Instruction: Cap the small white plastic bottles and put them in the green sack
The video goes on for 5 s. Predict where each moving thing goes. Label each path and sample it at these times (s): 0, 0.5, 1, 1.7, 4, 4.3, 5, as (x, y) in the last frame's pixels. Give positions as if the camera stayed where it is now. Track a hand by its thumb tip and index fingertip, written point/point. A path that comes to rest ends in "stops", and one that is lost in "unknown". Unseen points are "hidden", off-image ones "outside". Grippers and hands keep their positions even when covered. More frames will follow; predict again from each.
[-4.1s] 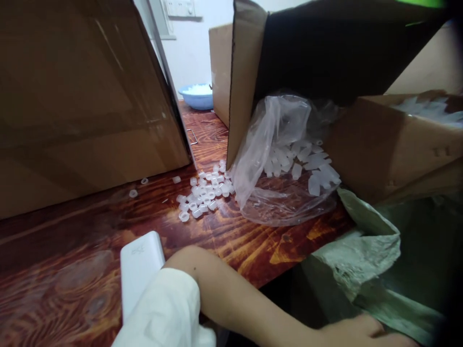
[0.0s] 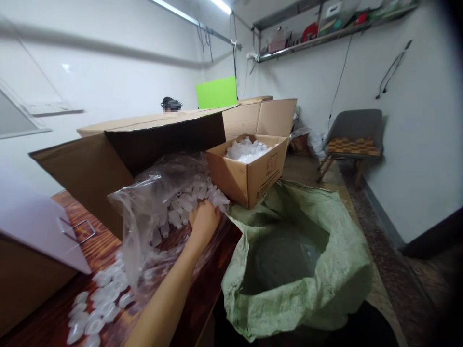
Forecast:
small white plastic bottle: hidden (285, 243) (280, 271) (288, 276) hidden hidden hidden
translucent bottle cap: hidden (311, 245) (302, 273) (310, 281) hidden hidden hidden
small white plastic bottle: hidden hidden hidden hidden hidden (219, 192) (284, 248)
small white plastic bottle: hidden hidden hidden hidden hidden (221, 201) (280, 264)
left hand: (221, 205)/(216, 207) (274, 235)/(280, 254) (289, 242)/(277, 276) (295, 246)/(284, 275) (226, 213)/(219, 206) (220, 207)/(217, 193) (275, 261)/(281, 245)

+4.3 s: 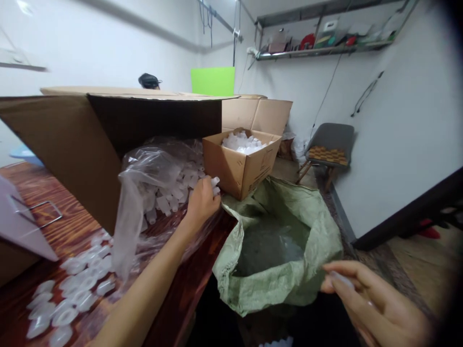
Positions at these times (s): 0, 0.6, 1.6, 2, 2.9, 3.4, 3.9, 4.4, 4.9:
small white plastic bottle: (215, 181) (285, 232) (294, 255) (301, 256) (303, 228) hidden hidden hidden hidden
small white plastic bottle: (216, 191) (279, 248) (286, 270) (287, 268) (280, 244) (277, 236) (274, 253) (276, 259) (282, 272)
left hand: (214, 196)/(213, 182) (274, 245)/(280, 231) (277, 268)/(282, 253) (275, 262)/(282, 253) (276, 229)/(279, 207) (294, 236)/(259, 234) (284, 213)/(257, 249) (286, 216)/(259, 251) (299, 232)/(266, 266)

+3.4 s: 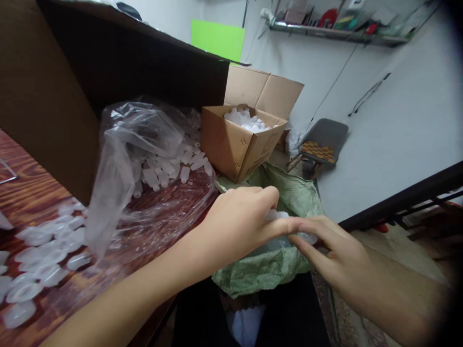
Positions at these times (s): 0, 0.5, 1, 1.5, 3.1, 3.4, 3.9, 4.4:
small white plastic bottle: (282, 222) (285, 240) (291, 248) (295, 261) hidden hidden hidden hidden
small white plastic bottle: hidden hidden hidden hidden hidden hidden (281, 211) (290, 244)
translucent bottle cap: hidden hidden hidden hidden hidden hidden (309, 250) (319, 254)
left hand: (309, 224)/(265, 218) (307, 199)/(266, 235) (312, 202)/(269, 237) (325, 221)/(277, 254) (187, 181)/(190, 174) (193, 178)/(193, 176) (286, 216)/(282, 211) (300, 249)/(297, 248)
right hand: (295, 237)/(292, 228) (299, 254)/(286, 236) (317, 261)/(308, 261) (319, 301)/(304, 245) (282, 265)/(299, 291) (280, 274)/(279, 276) (295, 244)/(293, 230) (313, 261)/(308, 247)

